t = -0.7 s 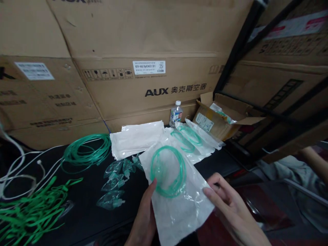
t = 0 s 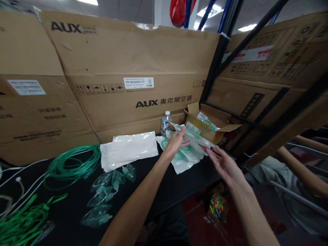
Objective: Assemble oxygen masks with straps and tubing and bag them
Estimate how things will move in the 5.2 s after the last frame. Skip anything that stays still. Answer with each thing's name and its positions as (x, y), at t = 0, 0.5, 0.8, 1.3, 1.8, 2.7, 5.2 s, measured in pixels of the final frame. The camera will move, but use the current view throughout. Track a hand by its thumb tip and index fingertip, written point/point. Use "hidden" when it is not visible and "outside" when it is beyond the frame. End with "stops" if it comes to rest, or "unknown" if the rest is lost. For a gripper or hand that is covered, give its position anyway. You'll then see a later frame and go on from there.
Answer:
white pouch with green mask and tubing: (194, 138) (193, 141) (192, 139) (194, 141) (186, 145) (191, 146) (193, 145)
white pouch with green mask and tubing: (180, 157) (180, 157) (172, 149) (173, 151) (174, 154) (173, 149) (175, 148)
left hand: (184, 130)/(186, 132) (169, 159)/(162, 157) (176, 151)/(173, 148) (178, 151)/(173, 148) (183, 156)/(179, 153) (187, 152)/(168, 150) (178, 148)/(174, 145)
right hand: (214, 148)/(212, 152) (198, 159)/(199, 155) (197, 158)/(192, 154) (210, 159)/(215, 147) (203, 163)/(194, 158) (218, 155)/(214, 150) (205, 159)/(204, 155)

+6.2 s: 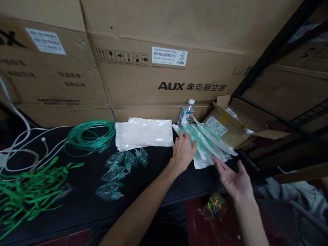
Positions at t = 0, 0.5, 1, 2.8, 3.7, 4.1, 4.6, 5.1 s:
white pouch with green mask and tubing: (197, 148) (188, 152) stops
clear green oxygen mask: (142, 157) (142, 157) (142, 157) (150, 177) (152, 182) (158, 180) (154, 180) (157, 181)
small metal nose clip: hidden hidden hidden hidden hidden (76, 185) (72, 178) (71, 176)
left hand: (195, 140)/(191, 139) (213, 191)/(219, 182) (170, 199)/(174, 190) (70, 193)/(75, 181) (73, 196)/(67, 185) (79, 194)/(71, 181) (75, 182)/(67, 178) (76, 182)/(75, 169)

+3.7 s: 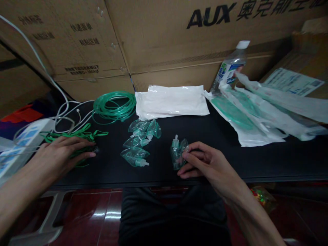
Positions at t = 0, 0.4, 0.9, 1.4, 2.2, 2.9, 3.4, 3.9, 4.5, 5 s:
clear green oxygen mask: (179, 153) (187, 153) (182, 152) (185, 156) (188, 151) (185, 158) (187, 158) (188, 161) (187, 158) (188, 162)
small metal nose clip: hidden (97, 145) (93, 138) (86, 130) (172, 143) (163, 144) (173, 155) (174, 160) stops
left hand: (95, 155)/(94, 147) (97, 151)/(96, 143) (95, 141)/(90, 138) (89, 136)/(91, 125) (175, 145)/(176, 137) (168, 147)/(168, 139) (173, 153)/(178, 149) (173, 156)/(176, 151) (175, 165)/(178, 148) (174, 165)/(176, 150)
right hand: (180, 153)/(185, 155) (188, 157)/(193, 162) (188, 155)/(174, 140) (189, 157)/(181, 154) (180, 154)/(178, 150) (174, 166)/(173, 155) (175, 165)/(175, 154) (174, 165)/(176, 160) (176, 167)/(178, 157) (175, 174)/(177, 161)

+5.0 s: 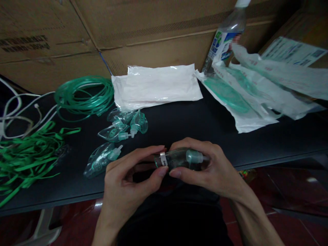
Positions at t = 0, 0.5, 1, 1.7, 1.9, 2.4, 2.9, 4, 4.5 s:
clear green oxygen mask: (180, 159) (178, 157) (177, 160) (165, 158) (163, 154) (173, 155) (170, 157) (169, 165) (170, 166)
small metal nose clip: (163, 159) (162, 153) (164, 151) (165, 151) (166, 151) (166, 152) hidden (170, 159) (170, 160)
left hand: (164, 165)/(164, 148) (163, 164)/(167, 163) (162, 161)/(166, 161) (167, 161)/(167, 160) (167, 156)/(170, 157) (161, 155)/(164, 159) (163, 156)/(161, 144) (167, 157)/(170, 150) (166, 158)/(166, 148)
right hand: (165, 177)/(167, 161) (166, 171)/(166, 155) (163, 175)/(162, 152) (171, 165)/(158, 155) (172, 167)/(162, 151) (179, 151)/(171, 143) (172, 155)/(172, 156) (170, 167)/(166, 179) (176, 162)/(171, 163)

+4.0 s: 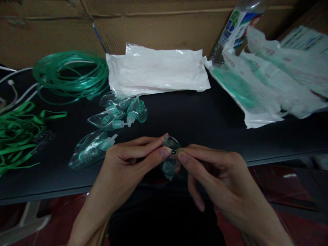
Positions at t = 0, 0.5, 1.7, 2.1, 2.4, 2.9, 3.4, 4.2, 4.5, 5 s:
right hand: (173, 161)/(167, 175) (179, 155)/(174, 156) (179, 154)/(171, 156) (179, 154)/(168, 154) (179, 153)/(168, 153) (177, 154)/(167, 154) (175, 153)/(171, 150) (176, 153)/(168, 154) (177, 154)/(170, 160) (179, 152)/(171, 162)

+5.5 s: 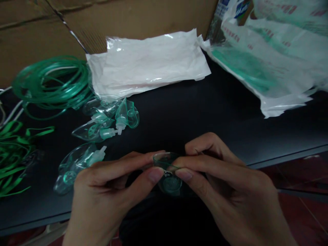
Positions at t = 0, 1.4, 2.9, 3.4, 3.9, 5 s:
clear green oxygen mask: (170, 174) (159, 179) (166, 181) (171, 177) (176, 170) (174, 174)
small metal nose clip: (168, 173) (161, 167) hidden (167, 183) (172, 173) (172, 174)
left hand: (161, 166)/(161, 156) (161, 176)/(162, 156) (160, 185)/(148, 187) (161, 175)/(161, 168) (162, 171)/(161, 169) (164, 170)/(163, 162)
right hand: (174, 167)/(162, 174) (169, 186)/(160, 188) (183, 198)/(165, 196) (179, 188)/(168, 195) (197, 205)/(167, 182) (175, 176)/(162, 178)

